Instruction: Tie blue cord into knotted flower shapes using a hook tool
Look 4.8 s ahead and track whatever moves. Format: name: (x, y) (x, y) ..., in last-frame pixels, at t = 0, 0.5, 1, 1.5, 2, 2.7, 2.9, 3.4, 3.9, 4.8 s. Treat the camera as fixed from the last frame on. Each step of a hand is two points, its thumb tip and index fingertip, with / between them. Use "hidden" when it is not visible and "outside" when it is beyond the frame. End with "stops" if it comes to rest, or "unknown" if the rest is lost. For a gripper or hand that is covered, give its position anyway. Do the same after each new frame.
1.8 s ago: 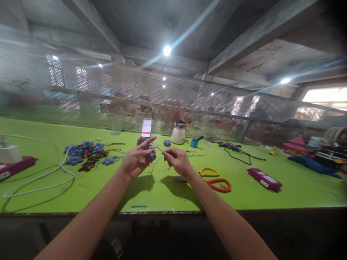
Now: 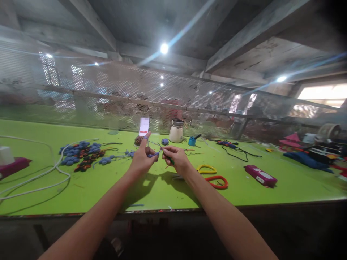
blue knotted cord flower: (154, 155) (154, 156) (154, 155) (152, 152) (149, 157) (147, 158) (146, 158) (146, 158) (145, 158) (152, 155)
left hand: (161, 157)/(153, 135) (159, 156)/(149, 135) (158, 157)/(150, 135) (158, 155)/(150, 134) (156, 151)/(149, 136) (152, 152)/(148, 137) (151, 152)/(148, 136) (151, 153)/(147, 136) (151, 152)/(147, 136) (158, 158)/(149, 133)
right hand: (163, 150)/(161, 149) (163, 151)/(160, 148) (164, 152)/(159, 146) (163, 151)/(159, 146) (160, 154)/(156, 149) (160, 153)/(159, 155) (160, 154)/(159, 155) (160, 154)/(159, 156) (160, 154)/(159, 156) (161, 150)/(161, 154)

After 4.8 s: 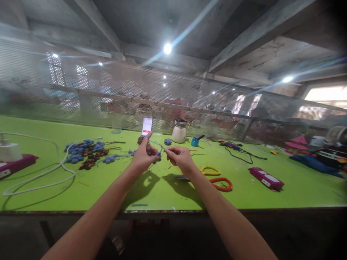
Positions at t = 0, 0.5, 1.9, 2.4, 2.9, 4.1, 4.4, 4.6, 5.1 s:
thin crochet hook: (165, 150) (165, 151) (169, 150) (166, 153) (166, 158) (165, 161) (164, 165) stops
left hand: (162, 158)/(153, 133) (162, 159)/(156, 140) (163, 158)/(161, 138) (162, 158)/(156, 139) (161, 159)/(158, 142) (159, 162)/(161, 148) (159, 166)/(164, 154) (158, 164)/(162, 153) (157, 164)/(160, 152)
right hand: (165, 150)/(165, 154) (165, 152)/(161, 145) (169, 151)/(164, 147) (168, 155)/(162, 152) (169, 161)/(162, 158) (168, 163)/(162, 162) (168, 167)/(160, 167) (167, 166)/(160, 167) (168, 164)/(162, 164)

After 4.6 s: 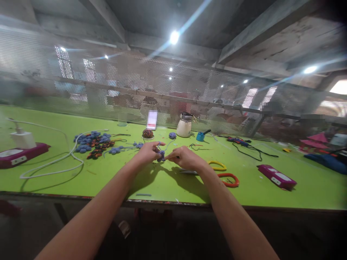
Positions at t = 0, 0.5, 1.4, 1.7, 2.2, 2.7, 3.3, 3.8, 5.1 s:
left hand: (162, 157)/(166, 146) (161, 156)/(164, 145) (160, 159)/(164, 150) (159, 158)/(163, 150) (159, 157)/(161, 148) (161, 157)/(163, 148) (161, 157)/(163, 149) (160, 159)/(163, 151) (160, 151)/(159, 142)
right hand: (171, 159)/(164, 160) (172, 157)/(165, 157) (173, 161)/(165, 160) (172, 159)/(164, 159) (171, 157)/(165, 156) (172, 157)/(165, 156) (171, 158)/(165, 158) (174, 161)/(166, 159) (170, 154)/(164, 152)

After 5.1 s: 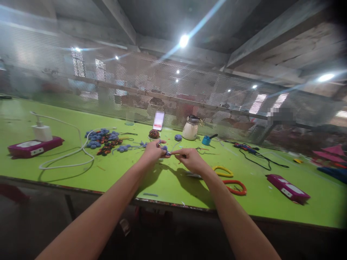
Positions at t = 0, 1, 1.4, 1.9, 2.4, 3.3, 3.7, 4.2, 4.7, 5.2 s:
blue knotted cord flower: (165, 152) (165, 154) (166, 152) (165, 151) (165, 150) (166, 151) (166, 151) (166, 152) (167, 147) (169, 146)
thin crochet hook: (172, 154) (171, 157) (172, 154) (172, 152) (173, 149) (173, 151) (172, 153) (172, 154) (174, 151) (177, 147)
left hand: (167, 152)/(167, 143) (167, 156)/(169, 145) (168, 153)/(165, 144) (167, 151)/(164, 143) (165, 152)/(164, 143) (167, 151)/(165, 143) (168, 152)/(166, 145) (170, 153)/(169, 145) (172, 149)/(172, 142) (172, 149)/(167, 131)
right hand: (177, 156)/(170, 154) (178, 162)/(171, 159) (177, 156)/(171, 154) (178, 155)/(171, 152) (180, 154)/(172, 149) (177, 155)/(171, 153) (178, 157)/(171, 153) (179, 160)/(170, 155) (172, 150)/(171, 149) (176, 149)/(173, 146)

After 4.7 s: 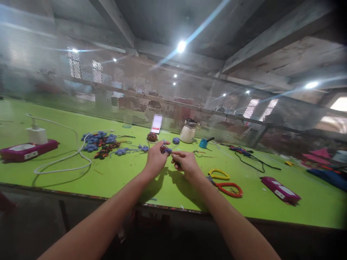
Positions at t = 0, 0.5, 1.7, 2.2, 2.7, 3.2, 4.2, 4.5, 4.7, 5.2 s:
blue knotted cord flower: (166, 150) (169, 149) (169, 151) (169, 155) (168, 157) (170, 159) (172, 158) (170, 158) (171, 157) (170, 154)
thin crochet hook: (173, 154) (176, 151) (176, 151) (176, 156) (178, 159) (181, 162) (181, 161) (180, 159) stops
left hand: (170, 152)/(171, 145) (172, 152)/(166, 134) (169, 150)/(171, 141) (172, 156)/(171, 143) (173, 163)/(172, 145) (177, 167)/(176, 147) (179, 167)/(182, 154) (179, 165)/(178, 148) (179, 164)/(177, 144) (179, 159)/(176, 141)
right hand: (171, 154)/(169, 153) (175, 153)/(172, 149) (177, 155)/(172, 150) (177, 158)/(174, 159) (180, 161)/(177, 161) (183, 164)/(180, 164) (185, 163)/(180, 162) (182, 162)/(173, 154) (181, 160)/(173, 155) (180, 158)/(174, 153)

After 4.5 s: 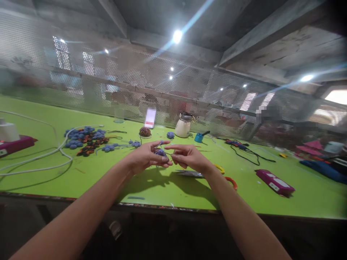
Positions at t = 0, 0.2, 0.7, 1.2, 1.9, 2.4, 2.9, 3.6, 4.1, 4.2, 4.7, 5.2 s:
left hand: (169, 160)/(170, 142) (169, 159)/(168, 138) (168, 154)/(167, 135) (158, 146)/(165, 138) (166, 154)/(165, 137) (166, 153)/(166, 141) (164, 153)/(167, 143) (166, 155)/(164, 139) (164, 155)/(163, 131) (164, 153)/(164, 131) (165, 151)/(164, 139) (163, 152)/(163, 135)
right hand: (172, 157)/(164, 149) (171, 155)/(164, 150) (171, 153)/(165, 148) (172, 153)/(165, 147) (170, 153)/(164, 150) (166, 155)/(167, 157) (165, 156)/(167, 157) (167, 157)/(167, 154) (165, 157)/(164, 154) (165, 155)/(164, 152) (168, 152)/(166, 147) (172, 155)/(168, 154)

